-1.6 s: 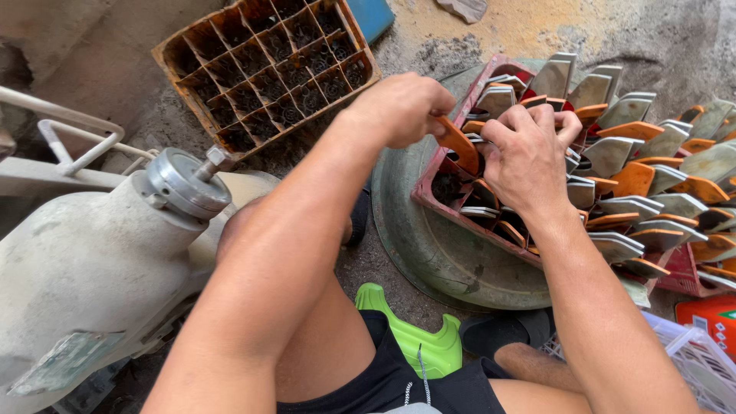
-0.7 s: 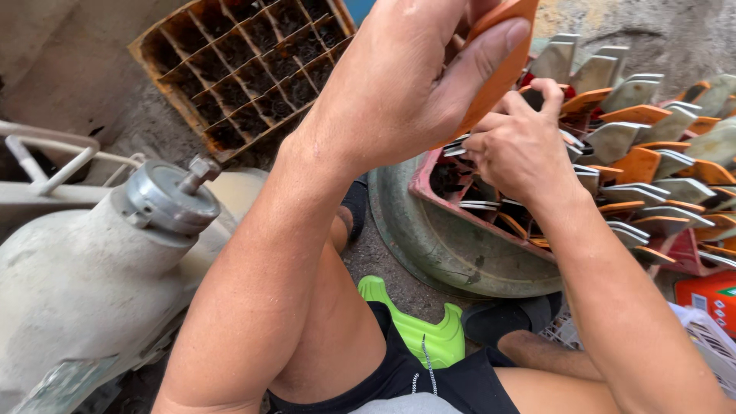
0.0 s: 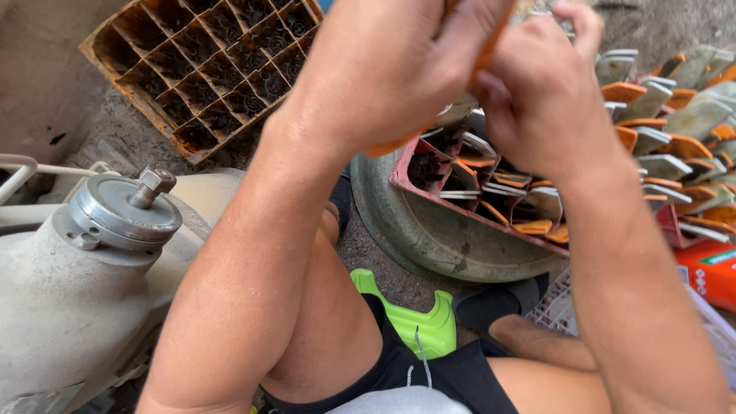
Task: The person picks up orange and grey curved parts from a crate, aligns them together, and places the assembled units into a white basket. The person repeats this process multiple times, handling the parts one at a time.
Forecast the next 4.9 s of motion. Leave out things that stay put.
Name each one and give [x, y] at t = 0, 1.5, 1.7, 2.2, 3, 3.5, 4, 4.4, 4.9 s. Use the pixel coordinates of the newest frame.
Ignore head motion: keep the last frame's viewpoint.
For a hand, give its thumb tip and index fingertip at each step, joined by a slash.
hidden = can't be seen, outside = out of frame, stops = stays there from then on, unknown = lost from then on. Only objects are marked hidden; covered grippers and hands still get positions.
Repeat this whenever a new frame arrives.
orange curved part: [481, 63] outside outside [703, 227] [681, 227] [679, 229] [669, 231] [683, 242] [698, 244]
grey curved part: hidden [646, 246] [629, 208] [635, 196] [663, 217] [663, 220] [657, 223] [673, 234] [687, 236]
left hand: [495, 3]/[478, 19] [654, 261]/[649, 279] [638, 229]/[626, 224] [631, 219]/[623, 190] [640, 237]/[633, 198] [643, 244]/[636, 204] [645, 249]/[630, 213] [652, 250]/[637, 228] [668, 252]/[652, 230]
right hand: [494, 86]/[482, 85] outside/[708, 214] outside [684, 245]/[734, 168] [717, 236]/[729, 162] [722, 237]/[725, 165] [716, 228]/[730, 161] [678, 264]/outside [697, 259]/outside

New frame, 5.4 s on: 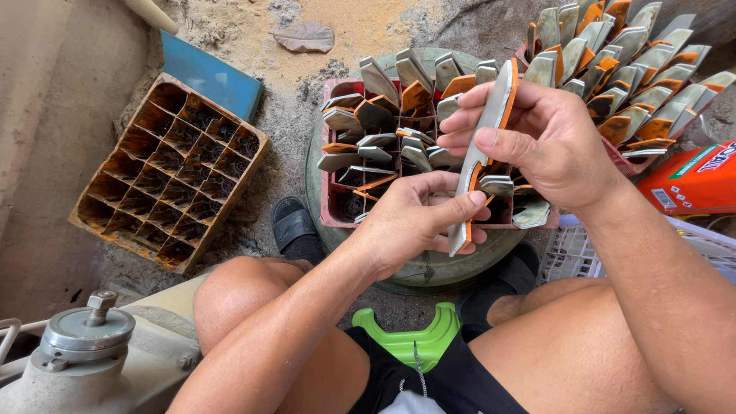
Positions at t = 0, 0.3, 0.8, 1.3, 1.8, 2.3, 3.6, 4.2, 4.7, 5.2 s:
orange curved part: [486, 156] [488, 157] [477, 158] [486, 166] [513, 164] [472, 160] [215, 110] [229, 102] [415, 137] [473, 153]
grey curved part: [478, 154] [480, 155] [470, 158] [481, 164] [502, 156] [466, 160] [208, 111] [222, 105] [409, 137] [464, 149]
grey curved part: hidden hidden hidden hidden hidden hidden hidden [380, 108] [507, 136] [495, 155]
left hand: [477, 197]/[480, 194] [479, 196]/[487, 183] [436, 147]/[470, 195] [460, 164]/[473, 211] [465, 148]/[490, 203] [452, 148]/[468, 203] [193, 97]/[228, 87] [211, 93]/[246, 74] [422, 157]/[422, 134] [471, 168]/[468, 142]
right hand: [485, 138]/[466, 101] [484, 139]/[469, 102] [480, 138]/[460, 102] [543, 47]/[503, 114] [599, 11]/[529, 113] [519, 15]/[486, 107] [328, 173]/[322, 171] [371, 48]/[362, 24] [511, 112]/[510, 47] [503, 130]/[489, 79]

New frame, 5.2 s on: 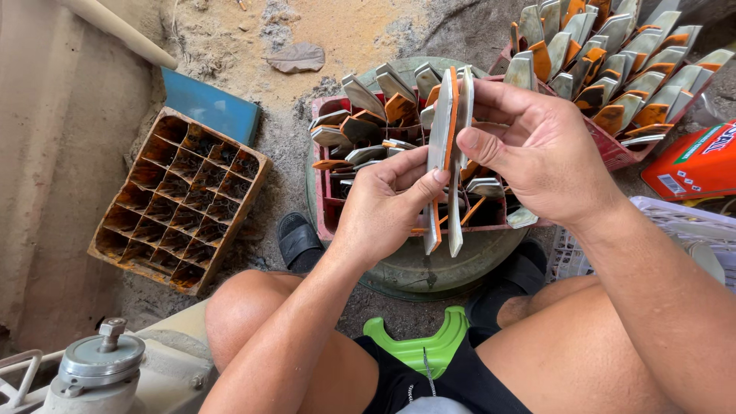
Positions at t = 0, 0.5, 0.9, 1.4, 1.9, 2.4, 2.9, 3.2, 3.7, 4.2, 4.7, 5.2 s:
orange curved part: [446, 159] [452, 159] [450, 159] [450, 161] [448, 165] [455, 155] [448, 153] [444, 155] [443, 161] [467, 159] [439, 176] [439, 163]
grey curved part: [437, 156] [442, 158] [440, 157] [440, 159] [440, 164] [447, 153] [442, 153] [440, 155] [438, 162] [459, 157] [434, 176] [433, 161]
grey curved part: [459, 161] [458, 160] [455, 160] [455, 161] [452, 165] [461, 155] [454, 153] [450, 155] [449, 161] [473, 159] [444, 176] [445, 163]
left hand: [444, 174]/[443, 149] [447, 174]/[445, 146] [444, 174]/[444, 149] [447, 173]/[445, 150] [450, 176]/[456, 161] [455, 185]/[460, 178] [447, 184]/[455, 182] [446, 185]/[456, 185] [445, 187]/[459, 181] [450, 172]/[463, 189] [423, 156]/[445, 211] [417, 157]/[442, 198]
right hand: [460, 137]/[446, 89] [453, 136]/[445, 86] [450, 138]/[442, 87] [449, 137]/[441, 88] [446, 137]/[438, 95] [458, 115]/[447, 85] [438, 165]/[453, 48] [439, 166]/[449, 56] [436, 169]/[437, 64] [514, 5]/[477, 96] [407, 45]/[426, 105] [462, 11]/[440, 95]

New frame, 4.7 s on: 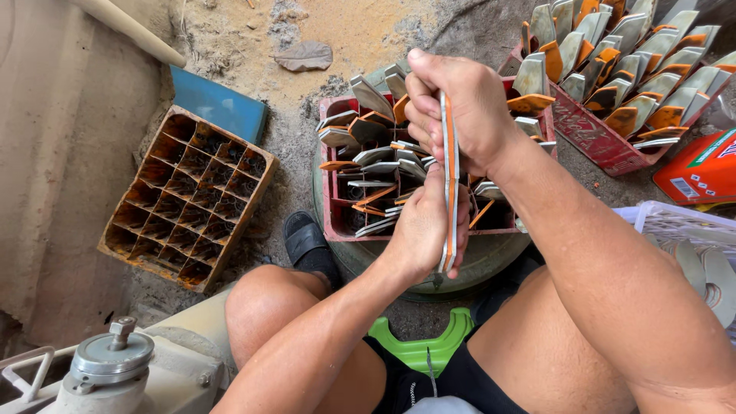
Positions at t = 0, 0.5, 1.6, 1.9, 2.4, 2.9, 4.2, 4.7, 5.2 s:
orange curved part: [451, 182] [453, 168] [404, 166] [439, 176] [721, 282] [641, 285] [633, 280] [623, 268] hidden
grey curved part: [446, 182] [446, 166] [398, 166] [435, 177] [728, 283] [645, 284] [639, 280] [630, 271] hidden
grey curved part: [455, 182] [458, 168] [409, 166] [446, 174] [718, 282] [637, 285] [630, 280] [620, 268] hidden
left hand: [435, 160]/[456, 217] [428, 161]/[454, 203] [388, 153]/[415, 178] [461, 169]/[463, 160] [401, 271]/[393, 272] [366, 306]/[349, 304] [387, 296]/[362, 298] [370, 296]/[346, 297] [377, 295]/[348, 287]
right hand: [421, 50]/[439, 111] [477, 16]/[453, 100] [444, 39]/[408, 90] [476, 187]/[466, 150] [721, 299]/outside [634, 292]/[658, 292] [632, 293]/[653, 295] [668, 279]/[685, 284] [577, 131]/[585, 120]

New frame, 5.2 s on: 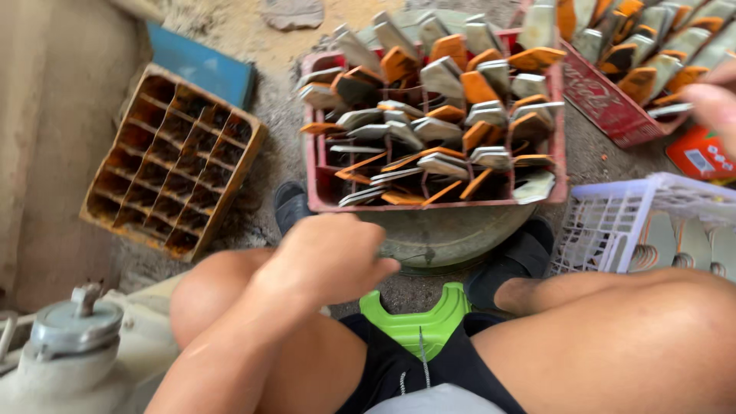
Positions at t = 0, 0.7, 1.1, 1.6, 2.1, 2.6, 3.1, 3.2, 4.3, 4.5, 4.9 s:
orange curved part with dark stains: [325, 129] [325, 129] [316, 143] [319, 136] [326, 137] [259, 98] [218, 109] [218, 111] [208, 113] stops
left hand: [394, 272]/[363, 263] [393, 303]/[399, 292] [351, 272]/[357, 263] [267, 214]/[251, 219] [274, 214]/[260, 217] [253, 157]/[229, 140] [198, 132]/[215, 140] [198, 129]/[214, 139] [220, 141]/[192, 134] [221, 143]/[196, 135] [223, 145]/[199, 137]
right hand: [626, 100]/[636, 88] [326, 154]/[327, 136] [313, 143]/[319, 140] [317, 138]/[318, 133] [328, 136]/[331, 131] [222, 68]/[224, 70] [324, 105]/[327, 94] [327, 108]/[330, 99] [301, 114]/[314, 116] [307, 115]/[311, 117] [319, 128]/[316, 129]

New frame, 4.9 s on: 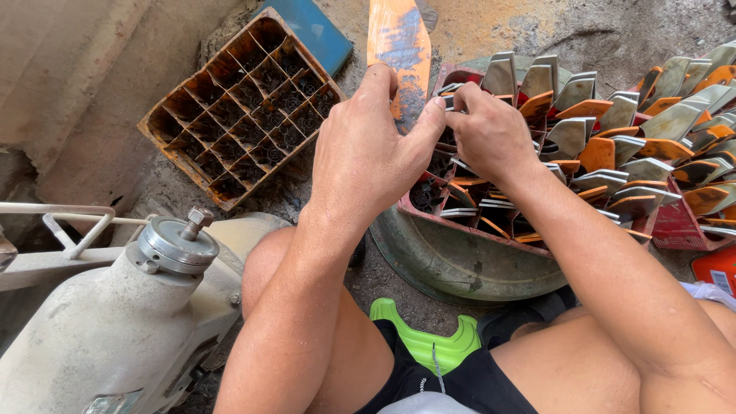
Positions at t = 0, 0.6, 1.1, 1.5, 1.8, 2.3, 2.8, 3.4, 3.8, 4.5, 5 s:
orange curved part with dark stains: [401, 67] [420, 72] [436, 61] [428, 46] [469, 50] [668, 149] [697, 158] [671, 162] [662, 165] [727, 207] [650, 172]
grey curved part: hidden hidden hidden hidden [518, 79] outside [734, 160] [699, 167] [689, 169] [717, 202] [642, 166]
left hand: [437, 106]/[395, 88] [452, 111]/[411, 96] [459, 106]/[424, 86] [446, 96]/[414, 64] [479, 115]/[453, 73] [625, 229]/[630, 161] [644, 238]/[661, 168] [631, 245]/[635, 184] [632, 247]/[619, 198] [637, 243]/[623, 232] [606, 213]/[591, 201]
right hand: [455, 122]/[450, 122] [448, 113]/[456, 107] [453, 111]/[465, 114] [439, 110]/[456, 116] [538, 61]/[516, 52] outside/[712, 84] outside/[716, 84] outside/[685, 89] outside/[680, 82] outside [678, 170]/[687, 77]

